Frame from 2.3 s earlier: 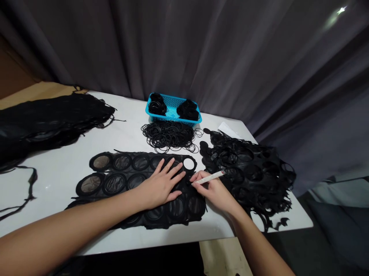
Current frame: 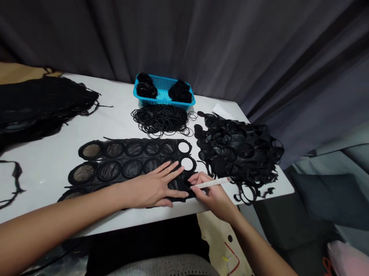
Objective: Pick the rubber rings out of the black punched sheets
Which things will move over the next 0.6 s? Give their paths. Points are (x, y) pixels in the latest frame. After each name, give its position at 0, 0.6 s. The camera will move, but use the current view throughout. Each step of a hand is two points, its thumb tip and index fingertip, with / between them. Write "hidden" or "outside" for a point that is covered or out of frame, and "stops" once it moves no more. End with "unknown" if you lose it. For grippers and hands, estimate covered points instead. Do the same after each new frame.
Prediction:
white craft knife: (210, 183) (198, 211)
right hand: (193, 186)/(198, 192) (196, 190)/(190, 193)

